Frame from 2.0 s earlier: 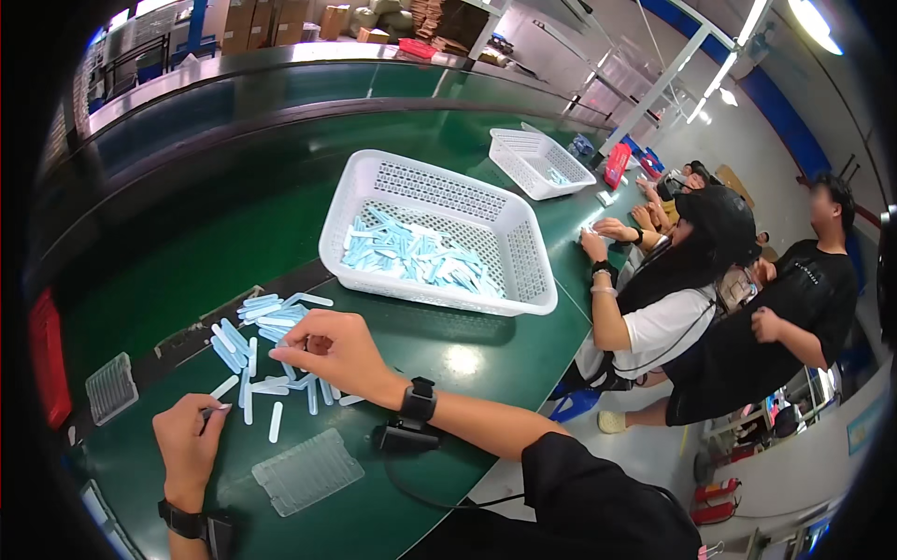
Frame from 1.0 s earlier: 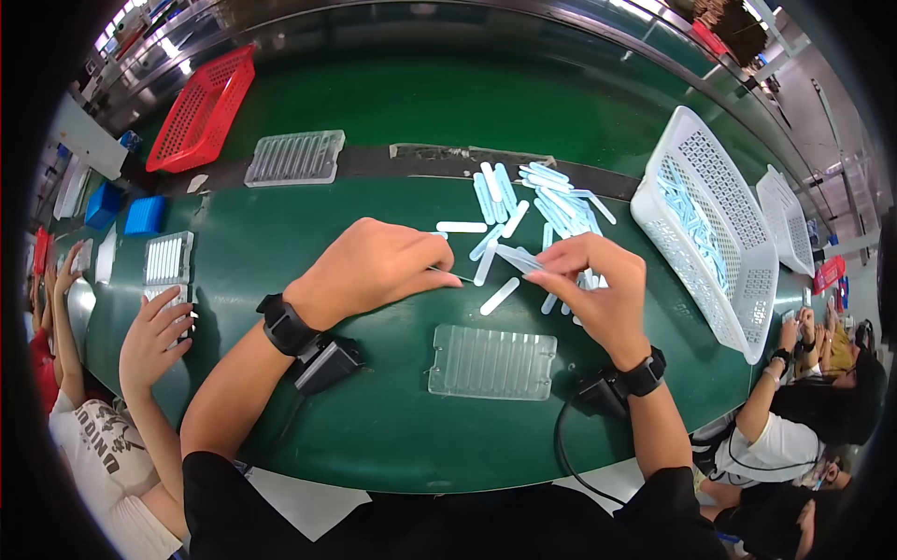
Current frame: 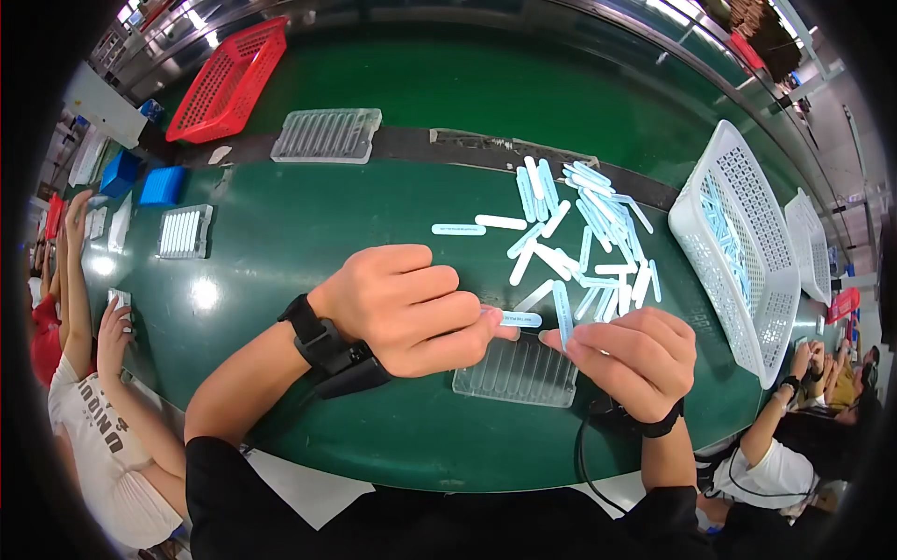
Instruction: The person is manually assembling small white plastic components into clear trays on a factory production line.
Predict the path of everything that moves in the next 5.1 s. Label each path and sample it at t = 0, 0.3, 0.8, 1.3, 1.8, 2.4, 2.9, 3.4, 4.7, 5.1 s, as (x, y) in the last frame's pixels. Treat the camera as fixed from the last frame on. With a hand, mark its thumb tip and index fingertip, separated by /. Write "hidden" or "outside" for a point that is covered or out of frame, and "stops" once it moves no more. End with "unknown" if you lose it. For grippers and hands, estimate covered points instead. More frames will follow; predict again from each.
white and blue plastic strip: (513, 319) (517, 327) (527, 364) (520, 317) (504, 334) (491, 349) (509, 327) (504, 350) stops
white and blue plastic strip: (563, 314) (552, 321) (543, 334) (545, 326) (540, 342) (535, 358) (532, 363) (536, 364) (545, 348) (545, 348)
white and blue plastic strip: (458, 230) (458, 230) (458, 230) (458, 230) (458, 230) (458, 230) (458, 230) (458, 230) (458, 246) (453, 273)
left hand: (491, 325)/(476, 315) (492, 327)/(477, 324) (514, 372)/(498, 363) (511, 320)/(504, 309) (501, 374)/(484, 345) (478, 411)/(491, 352) (475, 399)/(518, 338) (459, 382)/(498, 362) (437, 250)/(430, 239) (429, 273)/(426, 263)
right hand: (561, 341)/(578, 342) (562, 344)/(573, 340) (570, 362)/(554, 339) (556, 326)/(570, 323) (534, 365)/(529, 355) (542, 412)/(533, 370) (555, 395)/(535, 375) (552, 389)/(540, 389) (611, 286)/(602, 268) (616, 274)/(598, 275)

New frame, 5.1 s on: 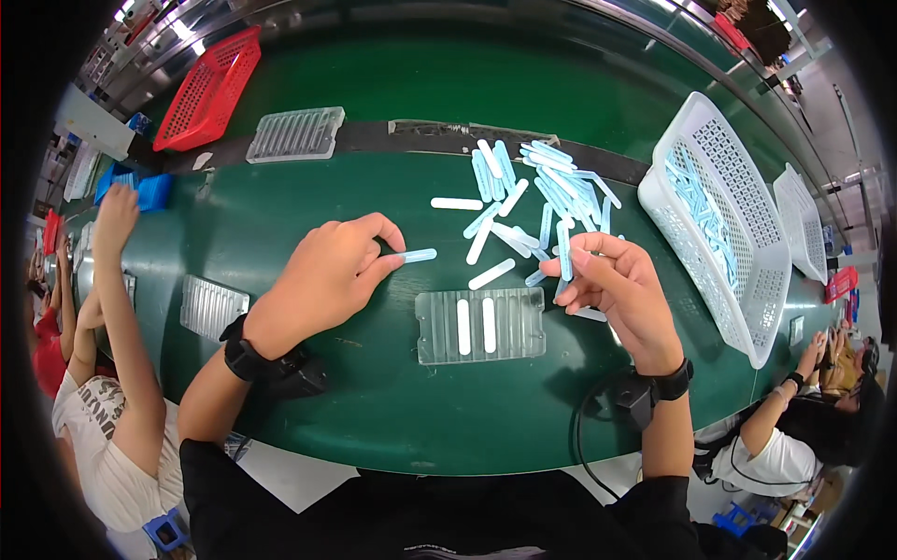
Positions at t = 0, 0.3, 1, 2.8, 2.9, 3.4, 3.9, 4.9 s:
white and blue plastic strip: (413, 256) (414, 249) (458, 322) (453, 302) stops
white and blue plastic strip: (565, 252) (552, 265) (506, 318) (503, 306) stops
white and blue plastic strip: (457, 204) (457, 204) (457, 204) (453, 304) (455, 308) (457, 273) (443, 294) (439, 309)
white and blue plastic strip: hidden hidden hidden (548, 307) (547, 308) (538, 271) (531, 300) (527, 308)
left hand: (393, 258)/(390, 249) (396, 266)/(381, 270) (454, 360)/(464, 314) (422, 294)/(422, 287) (426, 299)/(428, 292) (430, 274)/(428, 267) (445, 287)/(438, 273) (500, 234)/(464, 218)
right hand: (579, 249)/(562, 252) (566, 278)/(565, 265) (538, 351)/(515, 325) (584, 310)/(562, 281) (584, 309)/(563, 282) (561, 282)/(554, 266) (534, 282)/(534, 281) (557, 244)/(564, 232)

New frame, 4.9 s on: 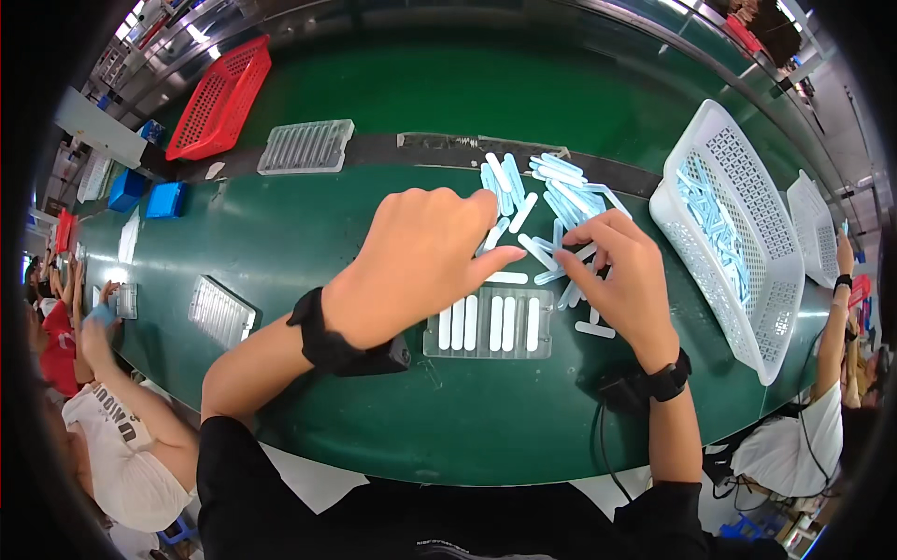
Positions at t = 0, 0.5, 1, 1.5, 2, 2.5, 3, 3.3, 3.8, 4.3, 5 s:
clear slotted plastic tray: (488, 323) (488, 323) (488, 323) (488, 323) (488, 323) (488, 323) (468, 324) (491, 319) (504, 308) (440, 315) (297, 235)
white and blue plastic strip: (471, 322) (471, 322) (471, 322) (471, 322) (471, 322) (471, 322) (458, 324) (482, 314) (504, 295) hidden hidden
white and blue plastic strip: (496, 323) (496, 323) (496, 323) (496, 323) (496, 323) (496, 323) (477, 324) (500, 318) (517, 306) hidden hidden
white and blue plastic strip: (458, 322) (458, 322) (458, 322) (458, 322) (458, 322) (458, 322) (446, 322) (471, 310) (493, 290) hidden hidden
white and blue plastic strip: (509, 323) (509, 323) (509, 323) (509, 323) (509, 323) (509, 323) (487, 327) (511, 323) (526, 312) hidden hidden
white and blue plastic strip: (444, 323) (444, 323) (444, 323) (444, 323) (444, 323) (444, 323) (425, 317) (447, 306) (467, 290) hidden hidden
white and blue plastic strip: (493, 235) (508, 253) (509, 288) (496, 260) (477, 308) (484, 319) (452, 317) (470, 313) (485, 308) hidden hidden
white and blue plastic strip: (552, 249) (568, 248) (574, 261) (566, 266) (526, 309) (521, 325) (488, 326) (508, 325) (521, 324) hidden hidden
left hand: (507, 249)/(472, 233) (468, 252)/(483, 240) (462, 272)/(490, 279) (476, 258)/(477, 250) (485, 310)/(487, 290) (463, 363)/(472, 324) (432, 359)/(433, 328) (397, 378)/(414, 354) (396, 382)/(388, 381) (422, 410)/(377, 385) (467, 412)/(428, 374)
right hand: (567, 258)/(573, 246) (580, 264)/(583, 258) (585, 265)/(573, 267) (573, 272)/(568, 268) (538, 341)/(534, 318) (540, 364)/(534, 341) (500, 359)/(493, 294) (506, 364)/(511, 292) (514, 369)/(529, 297) (468, 362)/(485, 294) (345, 274)/(351, 212)

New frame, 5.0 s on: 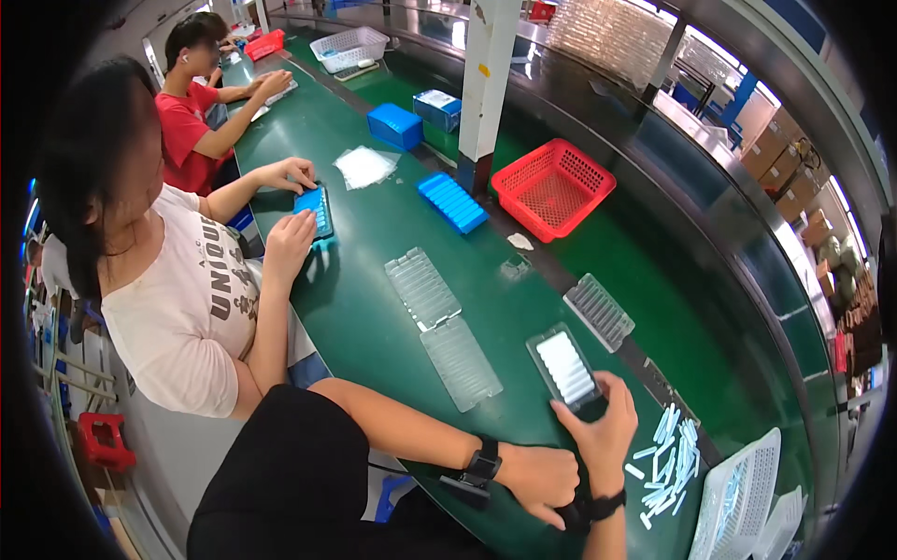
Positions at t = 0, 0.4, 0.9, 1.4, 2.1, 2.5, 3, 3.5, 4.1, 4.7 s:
clear slotted plastic tray: (566, 370) (521, 323) (494, 285) (494, 285) (494, 285) (494, 285) (494, 285) hidden hidden hidden
clear slotted plastic tray: (461, 364) (461, 364) (461, 364) (461, 364) (488, 372) (572, 444) stops
left hand: (554, 528)/(538, 492) (559, 533)/(548, 505) (563, 521)/(551, 502) (591, 465)/(568, 461) (487, 361)/(471, 330) (561, 424)/(564, 398) (387, 493)/(380, 493) (429, 492)/(425, 494) (398, 482)/(392, 482) (364, 490)/(353, 489)
right hand: (557, 407)/(596, 380) (527, 360)/(556, 316) (529, 308)/(568, 271) (612, 450)/(600, 443) (586, 450)/(573, 449) (601, 446)/(589, 443) (562, 489)/(563, 477) outside outside outside

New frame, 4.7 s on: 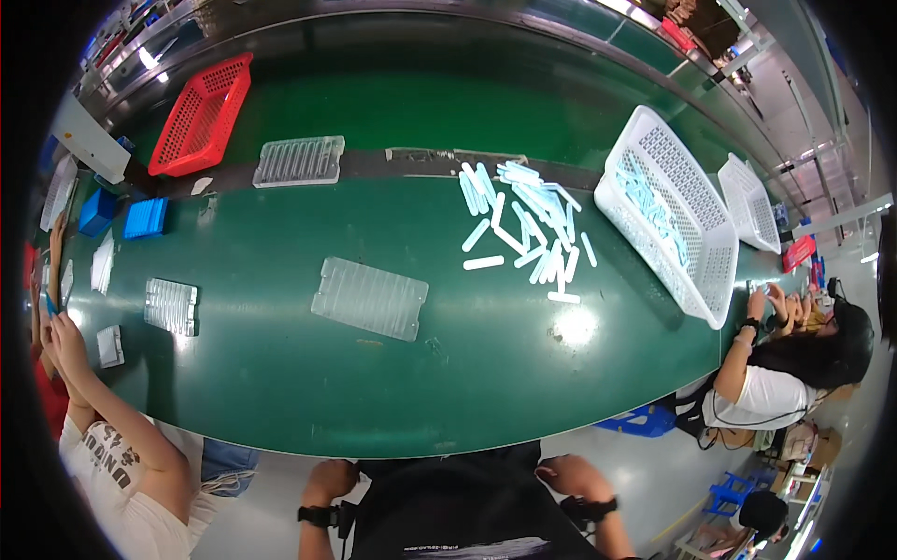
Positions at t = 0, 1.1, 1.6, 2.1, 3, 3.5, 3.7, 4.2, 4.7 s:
clear slotted plastic tray: (370, 298) (498, 308) (493, 297) stops
white and blue plastic strip: (476, 235) (476, 235) (479, 233) (455, 238) (442, 203) (438, 211) (444, 220) (468, 307) (465, 311)
white and blue plastic strip: (589, 249) (590, 242) (607, 246) (611, 257) (545, 263) (536, 269) (535, 274) (531, 276) (494, 293)
left hand: (359, 470)/(355, 477) (468, 338)/(440, 283) (476, 237)/(461, 231) (442, 238)/(439, 234) (425, 203)/(425, 207) (425, 202)/(429, 212) (429, 209)/(429, 223) (473, 317)/(468, 296) (455, 364)/(465, 317)
right hand: (535, 472)/(545, 479) (599, 252)/(606, 248) (610, 257)/(612, 255) (620, 268)/(624, 266) (545, 282)/(539, 271) (535, 284)/(531, 277) (538, 283)/(532, 276) (533, 289)/(527, 287) (493, 329)/(491, 311)

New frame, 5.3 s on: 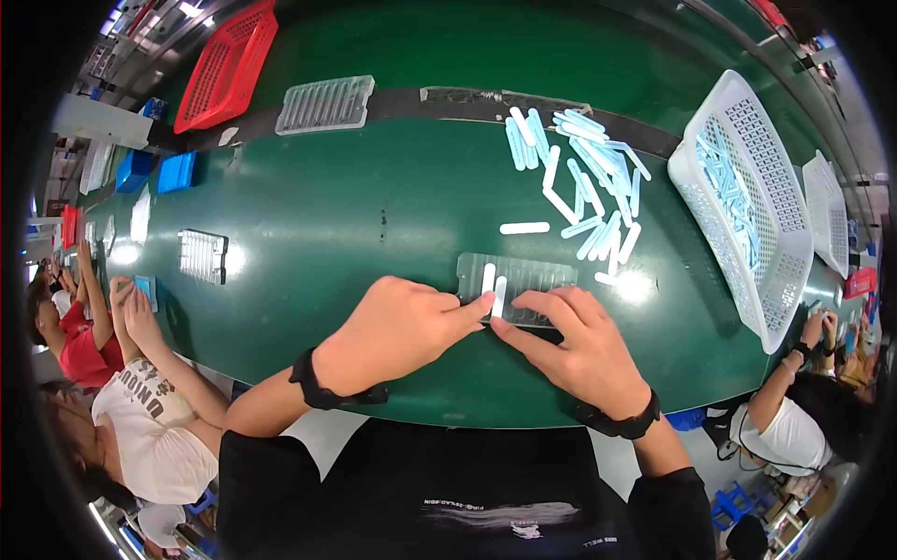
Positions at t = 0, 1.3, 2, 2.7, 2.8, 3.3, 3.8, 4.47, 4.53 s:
white and blue plastic strip: (488, 287) (469, 270) stops
white and blue plastic strip: (499, 300) (495, 273) stops
white and blue plastic strip: (524, 227) (506, 210) (516, 251) (520, 245) (517, 244) (525, 255) (522, 257) (509, 273) (509, 273)
white and blue plastic strip: hidden (621, 211) (589, 227) (586, 240) (584, 239) (542, 278) (543, 276) (532, 276) (532, 276)
left hand: (467, 326)/(487, 296) (490, 212)/(481, 201) (469, 237)/(499, 241) (468, 245)/(506, 234) (467, 245)/(503, 234) (492, 238)/(502, 227) (527, 257)/(525, 241) (510, 200)/(497, 195) (500, 162)/(497, 156)
right hand: (532, 341)/(509, 314) (630, 243)/(617, 229) (590, 252)/(593, 219) (594, 255)/(575, 245) (591, 256)/(574, 247) (567, 273)/(547, 259) (554, 319)/(549, 286) (588, 257)/(594, 251) (601, 243)/(606, 237)

